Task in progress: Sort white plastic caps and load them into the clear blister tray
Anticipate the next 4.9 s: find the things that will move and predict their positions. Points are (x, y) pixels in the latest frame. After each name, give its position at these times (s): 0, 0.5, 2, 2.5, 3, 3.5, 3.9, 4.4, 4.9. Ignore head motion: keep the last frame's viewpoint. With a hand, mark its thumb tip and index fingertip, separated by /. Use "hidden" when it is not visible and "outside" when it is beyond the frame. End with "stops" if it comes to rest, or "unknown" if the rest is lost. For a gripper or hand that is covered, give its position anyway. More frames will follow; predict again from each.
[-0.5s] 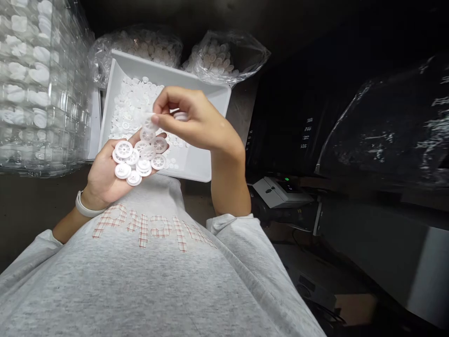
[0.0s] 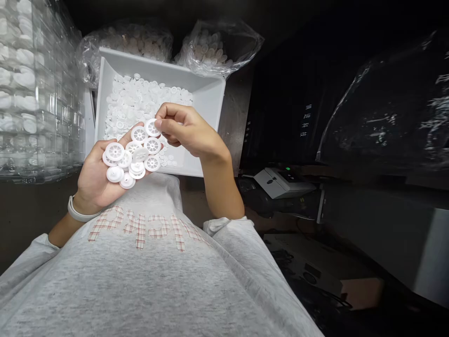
handful of white plastic caps: (134, 154) (134, 152) (136, 164) (136, 164) (136, 161) (135, 158) (136, 159) (135, 158) (130, 156)
left hand: (122, 136)/(146, 122) (123, 135)/(147, 122) (130, 142)/(152, 139) (132, 141)/(152, 138) (131, 138)/(154, 128) (129, 138)/(144, 127) (130, 137)/(147, 128) (130, 138)/(147, 127) (125, 137)/(143, 122)
right hand: (147, 124)/(158, 128) (159, 104)/(166, 127) (129, 137)/(138, 143) (128, 133)/(135, 137) (151, 156)/(156, 153) (158, 139)/(167, 147) (160, 142)/(167, 149) (155, 153)/(166, 153) (130, 168)/(138, 155)

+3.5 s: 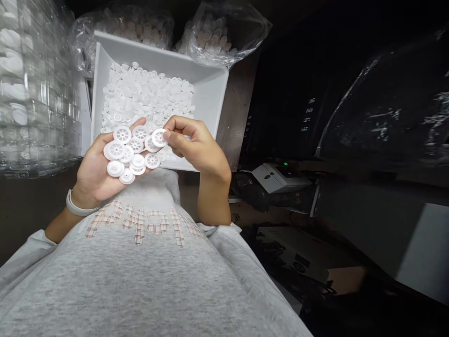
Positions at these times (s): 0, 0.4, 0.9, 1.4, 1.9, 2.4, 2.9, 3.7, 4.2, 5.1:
handful of white plastic caps: (133, 153) (134, 153) (133, 153) (127, 150) (128, 149) (130, 149) (131, 149) (130, 149) (128, 145) (122, 141)
left hand: (126, 131)/(142, 120) (127, 130)/(146, 120) (128, 131)/(145, 119) (122, 130)/(141, 113) (115, 128)/(133, 111) (117, 126)/(132, 114) (118, 127)/(135, 113) (118, 128)/(127, 113) (118, 126)/(126, 105) (106, 125)/(106, 105)
right hand: (157, 132)/(167, 141) (159, 135)/(166, 143) (154, 147)/(166, 147) (128, 163)/(136, 149) (132, 166)/(128, 168) (134, 169)/(131, 169) (131, 172)/(130, 168) (132, 170)/(132, 167) (132, 172)/(128, 166) (128, 159)/(140, 167)

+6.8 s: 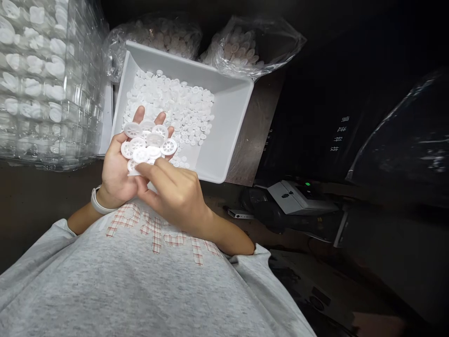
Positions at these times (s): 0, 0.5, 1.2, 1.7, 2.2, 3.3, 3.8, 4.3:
right hand: (140, 174)/(142, 173) (163, 159)/(166, 161) (157, 168)/(162, 167) (165, 152)/(175, 165) (168, 152)/(175, 164) (164, 157)/(170, 164) (164, 162)/(174, 159) (160, 166)/(175, 150)

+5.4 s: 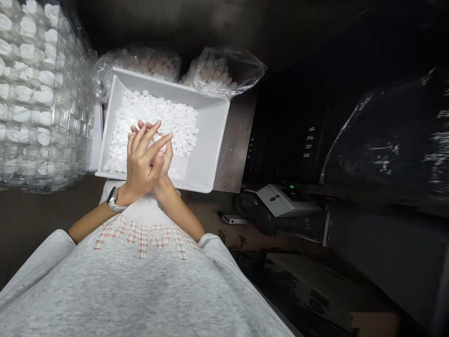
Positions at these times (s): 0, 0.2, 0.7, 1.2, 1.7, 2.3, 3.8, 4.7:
handful of white plastic caps: (150, 151) (152, 148) (141, 155) (130, 155) (136, 159) (140, 163) (149, 175) (150, 171)
second handful of white plastic caps: hidden hidden (160, 148) (178, 165) hidden hidden hidden hidden
left hand: (160, 152)/(173, 136) (125, 140)/(127, 130) (135, 143)/(137, 136) (129, 144)/(127, 142) (136, 150)/(134, 148) (139, 151)/(142, 144) (150, 160)/(163, 149) (147, 160)/(165, 149)
right hand: (163, 131)/(145, 127) (166, 131)/(151, 130) (167, 134)/(162, 139) (174, 156)/(176, 162) (158, 166)/(162, 171) (176, 176)/(178, 173) (165, 169)/(160, 164) (176, 169)/(177, 173)

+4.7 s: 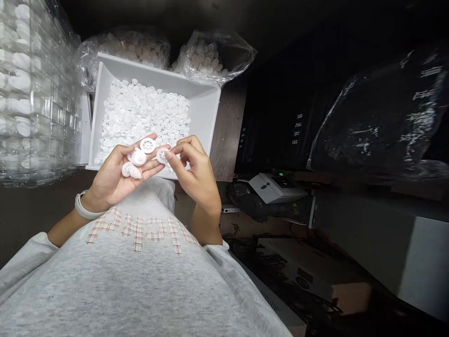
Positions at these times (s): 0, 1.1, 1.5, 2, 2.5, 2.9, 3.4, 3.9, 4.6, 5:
left hand: (136, 146)/(155, 135) (137, 147)/(158, 139) (138, 149)/(155, 135) (133, 146)/(147, 132) (134, 146)/(147, 134) (134, 146)/(147, 134) (133, 146)/(145, 132) (125, 142)/(144, 124) (128, 142)/(142, 124) (131, 151)/(144, 124)
right hand: (165, 153)/(167, 159) (155, 172)/(148, 171) (159, 177)/(150, 173) (156, 177)/(150, 172) (154, 180)/(151, 175) (159, 176)/(156, 172) (155, 177)/(153, 175) (156, 182)/(152, 187) (143, 180)/(135, 184) (142, 179)/(136, 182)

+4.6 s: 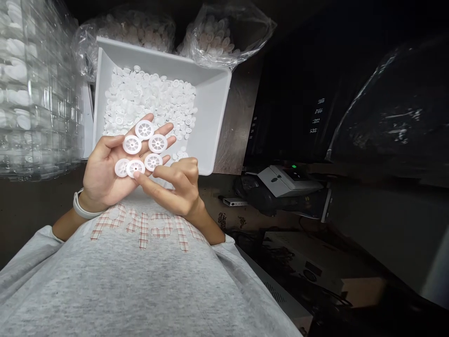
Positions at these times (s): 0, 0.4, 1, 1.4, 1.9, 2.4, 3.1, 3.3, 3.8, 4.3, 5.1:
handful of white plastic caps: (141, 151) (142, 150) (139, 149) (139, 148) (139, 149) (132, 158) (135, 146) (138, 141) (138, 136) (143, 144) (143, 144)
left hand: (129, 133)/(145, 114) (133, 143)/(146, 114) (123, 147)/(143, 113) (122, 130)/(152, 117) (123, 130)/(150, 118) (120, 127)/(147, 131) (115, 124)/(143, 108) (118, 123)/(142, 106) (121, 130)/(143, 113) (134, 139)/(144, 116) (132, 138)/(148, 116)
right hand: (147, 174)/(138, 178) (145, 173)/(139, 176) (133, 173)/(135, 171) (128, 171)/(126, 171) (138, 169)/(132, 162) (139, 133)/(138, 138) (217, 125)/(198, 137) (136, 170)/(142, 163) (126, 154)/(129, 155) (150, 138)/(157, 138) (175, 129)/(168, 138)

